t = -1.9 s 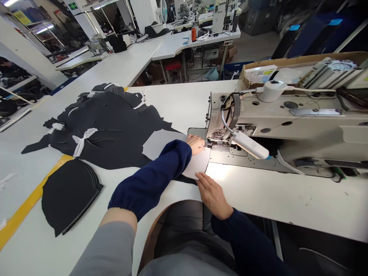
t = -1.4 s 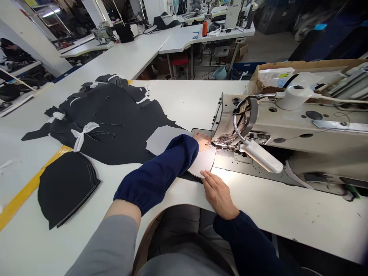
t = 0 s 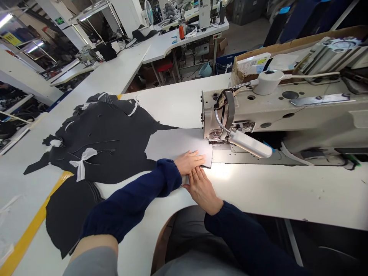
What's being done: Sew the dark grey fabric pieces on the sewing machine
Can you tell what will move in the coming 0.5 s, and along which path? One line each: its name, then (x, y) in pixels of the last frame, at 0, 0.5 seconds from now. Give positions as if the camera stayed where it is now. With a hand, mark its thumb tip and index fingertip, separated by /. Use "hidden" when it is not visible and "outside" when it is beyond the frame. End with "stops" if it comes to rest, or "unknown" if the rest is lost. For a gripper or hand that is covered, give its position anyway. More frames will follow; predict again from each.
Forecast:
left hand: (195, 166)/(205, 162) (200, 158)/(206, 154)
right hand: (183, 183)/(190, 170) (190, 170)/(192, 162)

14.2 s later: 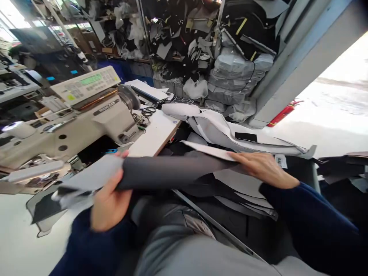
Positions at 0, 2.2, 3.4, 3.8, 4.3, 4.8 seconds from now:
rounded fabric piece with light grey side: hidden outside (54, 227) (20, 241) (25, 229) (22, 227)
left hand: (136, 161)/(133, 147) outside (78, 184)/(71, 185) (57, 189)/(56, 192) (52, 183)/(55, 185) unknown
right hand: (260, 163)/(244, 155) outside (93, 208)/(93, 214) (78, 214)/(80, 217) (75, 204)/(77, 210) (77, 200)/(79, 206)

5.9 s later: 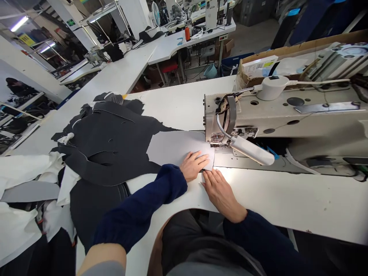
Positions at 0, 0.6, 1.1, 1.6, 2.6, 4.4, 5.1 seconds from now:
rounded fabric piece with light grey side: (180, 150) (179, 145) (179, 144) (179, 140) (178, 137) hidden hidden
large dark grey fabric panel: (118, 146) (120, 144) (119, 143) (117, 144) (113, 146) outside hidden
rounded fabric piece with light grey side: (95, 209) (95, 209) (95, 209) (95, 209) (95, 209) (95, 209) (95, 200)
left hand: (199, 167)/(208, 161) (201, 159)/(207, 159) (200, 163)/(206, 159) (204, 152)/(207, 151) (178, 148)/(183, 142) outside (105, 229)/(102, 216)
right hand: (203, 182)/(204, 172) (214, 175)/(209, 171) (216, 171)/(206, 167) (215, 163)/(208, 157) (214, 161)/(209, 156) unknown

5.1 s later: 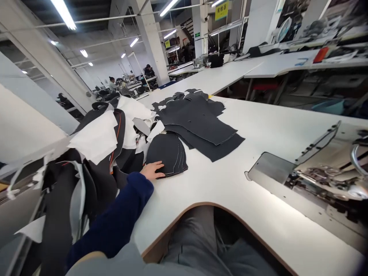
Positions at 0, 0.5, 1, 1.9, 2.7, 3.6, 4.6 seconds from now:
rounded fabric piece with light grey side: (166, 154) (165, 154) (227, 165) (248, 188) (241, 170) (246, 168) (249, 160)
large dark grey fabric panel: (195, 120) (193, 121) (195, 131) (208, 134) (203, 130) stops
left hand: (164, 174)/(164, 166) (148, 162)/(154, 164) (253, 183)/(257, 188) (305, 212)/(297, 204) (286, 183)/(282, 182) (256, 198)/(273, 203) (274, 192)/(279, 195)

